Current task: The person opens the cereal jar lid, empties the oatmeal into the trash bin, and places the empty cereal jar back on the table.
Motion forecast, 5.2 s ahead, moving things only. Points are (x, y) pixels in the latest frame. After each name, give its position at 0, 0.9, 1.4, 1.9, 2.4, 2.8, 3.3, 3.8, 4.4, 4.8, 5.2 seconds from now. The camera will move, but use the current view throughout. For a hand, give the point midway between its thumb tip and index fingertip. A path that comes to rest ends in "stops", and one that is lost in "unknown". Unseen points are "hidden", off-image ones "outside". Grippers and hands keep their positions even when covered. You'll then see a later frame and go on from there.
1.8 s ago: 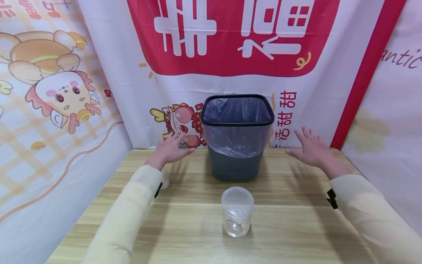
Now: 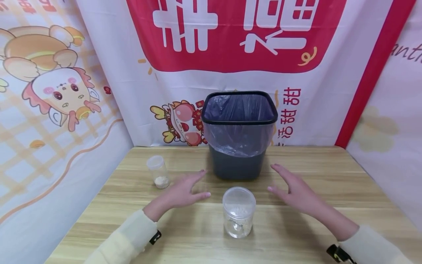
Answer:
left hand: (206, 181) (230, 207) (235, 211) stops
right hand: (266, 176) (250, 195) (246, 201) (244, 202) (243, 200) (242, 197) (240, 198) (238, 201) (239, 201) (237, 199) (237, 198)

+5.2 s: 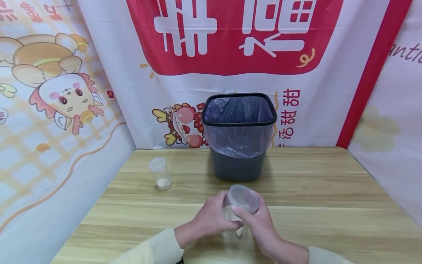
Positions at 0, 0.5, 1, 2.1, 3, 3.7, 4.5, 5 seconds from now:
large clear plastic cereal jar: (234, 217) (234, 218) (232, 221) (231, 212) (228, 218) (231, 210) (229, 213) (229, 209)
round translucent jar lid: (243, 199) (243, 201) (241, 202) (239, 195) (236, 199) (240, 193) (237, 195) (236, 191)
left hand: (235, 209) (236, 210) (233, 211) (233, 205) (229, 209) (233, 202) (229, 205) (229, 201)

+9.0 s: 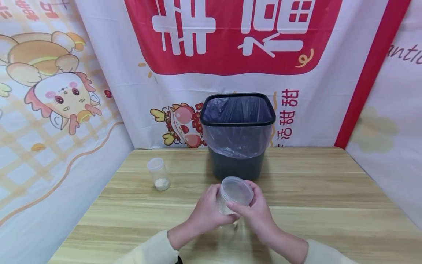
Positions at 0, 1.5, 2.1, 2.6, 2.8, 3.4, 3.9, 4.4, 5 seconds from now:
round translucent jar lid: (237, 191) (236, 191) (239, 186) (250, 179) (256, 177) (268, 174) (274, 175) (283, 177) (285, 181)
right hand: (232, 191) (233, 191) (236, 187) (247, 178) (251, 176) (262, 173) (269, 173) (281, 174) (285, 183)

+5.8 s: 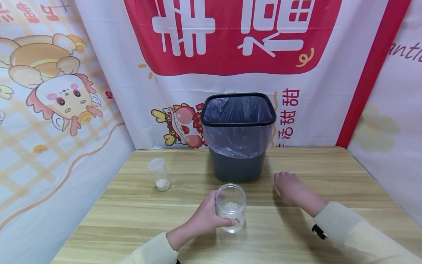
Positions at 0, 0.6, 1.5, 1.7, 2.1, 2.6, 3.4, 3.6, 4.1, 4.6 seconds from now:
large clear plastic cereal jar: (231, 208) (231, 208) (231, 208) (231, 208) (231, 208) (231, 208) (235, 204) (237, 203) stops
left hand: (227, 207) (227, 206) (227, 204) (226, 202) stops
right hand: (278, 187) (274, 189) (273, 191) (271, 190) (266, 193) (260, 197) (253, 196) (250, 196) (245, 197) (237, 201)

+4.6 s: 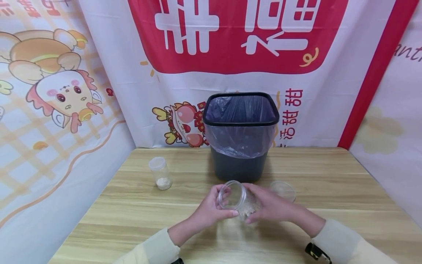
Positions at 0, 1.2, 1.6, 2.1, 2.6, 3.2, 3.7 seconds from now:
large clear plastic cereal jar: (241, 202) (242, 201) (243, 200) (244, 199) (247, 198) (255, 191) (268, 175)
left hand: (229, 199) (219, 179) (213, 156) (215, 129) (218, 119) stops
right hand: (239, 201) (239, 203) (241, 202) (243, 202) (245, 201) (253, 193) (264, 179)

